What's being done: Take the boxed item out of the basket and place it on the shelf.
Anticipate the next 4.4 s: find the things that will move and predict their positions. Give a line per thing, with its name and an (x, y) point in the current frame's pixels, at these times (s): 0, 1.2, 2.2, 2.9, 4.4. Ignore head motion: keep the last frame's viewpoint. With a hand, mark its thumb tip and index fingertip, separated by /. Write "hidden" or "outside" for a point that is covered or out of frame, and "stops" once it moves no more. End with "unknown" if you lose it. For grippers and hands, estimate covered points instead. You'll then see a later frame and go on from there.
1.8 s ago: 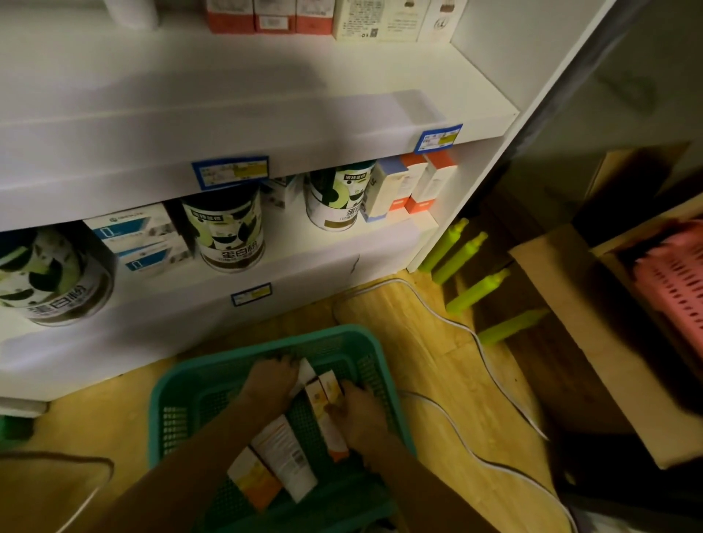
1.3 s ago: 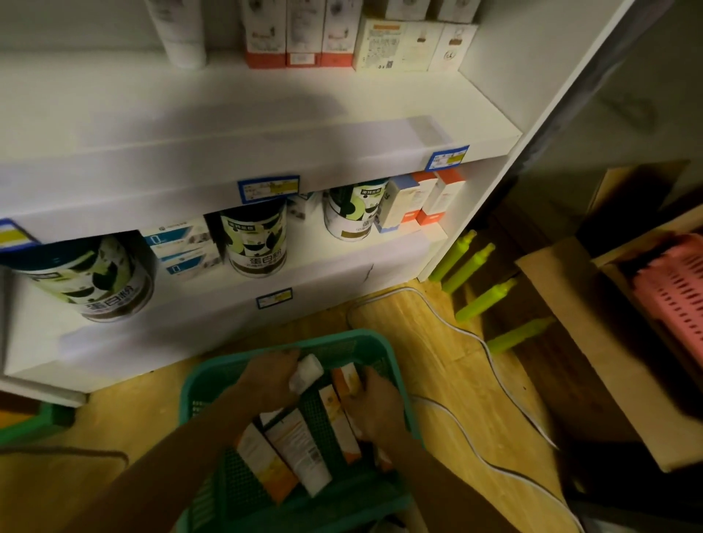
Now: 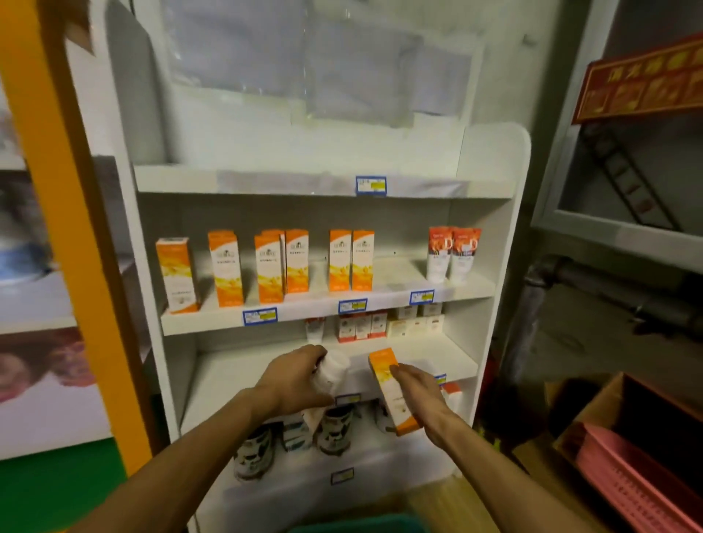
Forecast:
orange and white box: (394, 391) (328, 307) (302, 268) stops
white and orange tube: (324, 385) (257, 339) (248, 309) (282, 310) (419, 279)
left hand: (338, 399)/(330, 361) (269, 344)/(262, 305) (260, 308)/(250, 275) (293, 307)/(273, 279) (425, 286)/(416, 263)
right hand: (396, 365)/(394, 365) (330, 299)/(346, 280) (301, 254)/(316, 240) (318, 332)/(320, 307) (481, 282)/(467, 298)

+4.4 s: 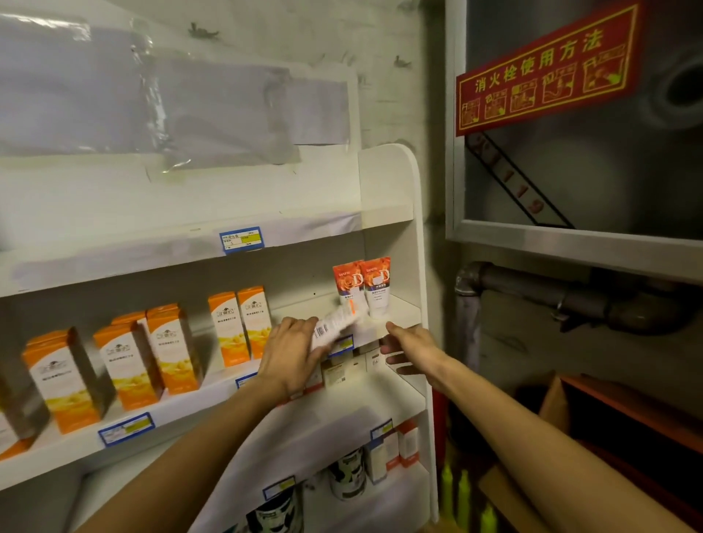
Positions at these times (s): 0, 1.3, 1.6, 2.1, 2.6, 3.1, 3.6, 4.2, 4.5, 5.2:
white and orange tube: (335, 324) (328, 298) stops
orange and white box: hidden hidden outside outside outside outside outside outside outside (191, 452)
orange and white box: hidden hidden outside outside outside outside outside outside outside (262, 405)
left hand: (329, 341)/(319, 314) (341, 362)/(326, 335) (361, 482)/(363, 456) outside outside outside outside outside outside (188, 432)/(185, 392)
right hand: (390, 323)/(380, 343) (374, 412)/(370, 418) (390, 500)/(388, 507) outside outside outside outside outside (314, 527)/(322, 506) (263, 388)/(280, 374)

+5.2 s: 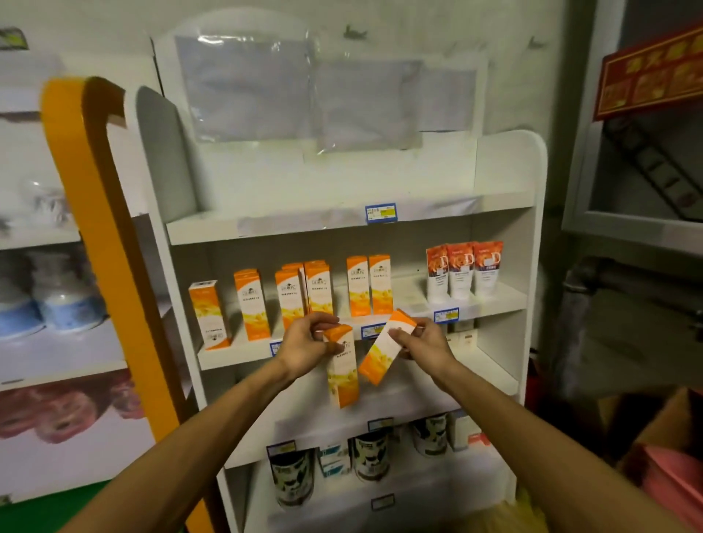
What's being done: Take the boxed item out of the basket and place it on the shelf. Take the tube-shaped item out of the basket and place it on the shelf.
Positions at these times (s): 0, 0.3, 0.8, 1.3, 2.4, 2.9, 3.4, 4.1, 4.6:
orange and white box: (342, 366) (354, 321) (362, 291) stops
orange and white box: (387, 347) (398, 309) (391, 291) (381, 289) stops
left hand: (340, 352)/(337, 324) (352, 307)/(348, 282) (356, 280)/(362, 259) (359, 277)/(363, 257) (373, 295)/(363, 251) (385, 365)/(383, 324) (391, 526)/(399, 490) outside outside
right hand: (392, 333)/(403, 325) (397, 296)/(412, 282) (394, 278)/(403, 259) (382, 275)/(391, 257) (371, 310)/(386, 287) (394, 368)/(407, 336) (441, 530)/(446, 496) outside outside

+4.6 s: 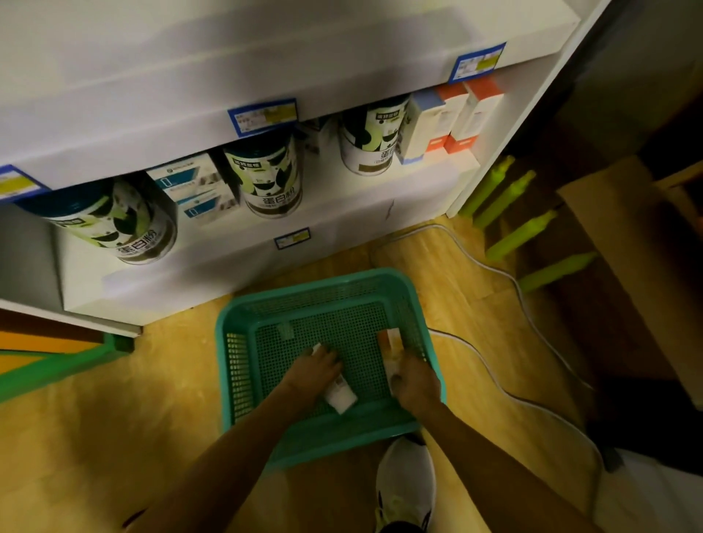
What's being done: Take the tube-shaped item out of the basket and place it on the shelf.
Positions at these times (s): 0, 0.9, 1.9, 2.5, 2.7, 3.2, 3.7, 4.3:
white and orange tube: (336, 389) (254, 319) hidden hidden hidden hidden hidden hidden
orange and white box: (392, 357) (348, 286) hidden hidden hidden hidden hidden hidden
left hand: (316, 385)/(334, 360) (283, 321)/(265, 288) unknown
right hand: (396, 376)/(402, 361) (365, 293)/(367, 274) unknown

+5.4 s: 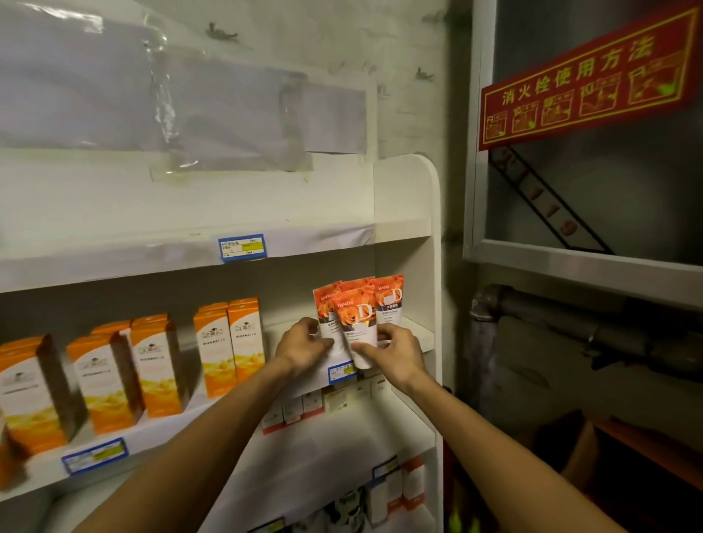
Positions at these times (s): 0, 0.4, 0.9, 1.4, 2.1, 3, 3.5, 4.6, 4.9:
white and orange tube: (359, 327) (351, 323) (344, 321) stops
orange and white box: (5, 462) (5, 462) (5, 462) (5, 462) (5, 462) outside (1, 444) (17, 415) outside
left hand: (331, 341)/(318, 323) (328, 326)/(323, 317) (325, 333)/(316, 321) (321, 379)/(300, 343) (12, 471)/(20, 466) outside outside outside outside
right hand: (354, 343)/(367, 330) (346, 339)/(356, 326) (339, 340)/(360, 326) (349, 353)/(362, 346) (106, 461)/(114, 447) outside outside/(5, 461) outside/(4, 372) outside

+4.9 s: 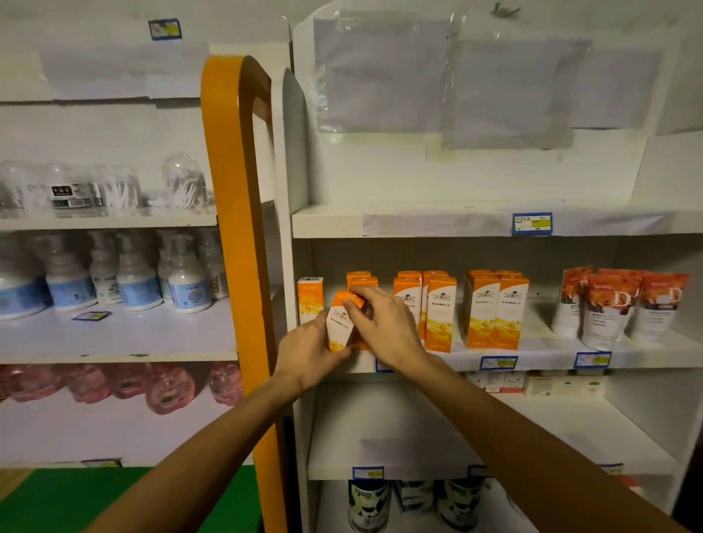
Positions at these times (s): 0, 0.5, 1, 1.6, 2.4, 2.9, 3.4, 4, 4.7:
orange and white box: (342, 321) (296, 329) (290, 333) (308, 320) (314, 301) (323, 317) (322, 313) (320, 315) (311, 314)
orange and white box: (311, 301) (311, 292) (336, 315) (345, 352) (330, 298) (327, 284) (321, 281) (319, 281) (312, 279)
left hand: (356, 340)/(335, 311) (319, 346)/(297, 329) (312, 348)/(290, 335) (332, 327)/(305, 311) (340, 308)/(307, 287) (330, 324)/(321, 307) (325, 335)/(314, 305) (317, 335)/(313, 319) (305, 335)/(302, 342)
right hand: (346, 299)/(350, 286) (313, 298)/(312, 266) (337, 310)/(348, 291) (343, 361)/(351, 332) (324, 353)/(328, 313) (333, 352)/(330, 324) (327, 347)/(327, 324) (325, 351)/(322, 329) (314, 342)/(317, 332)

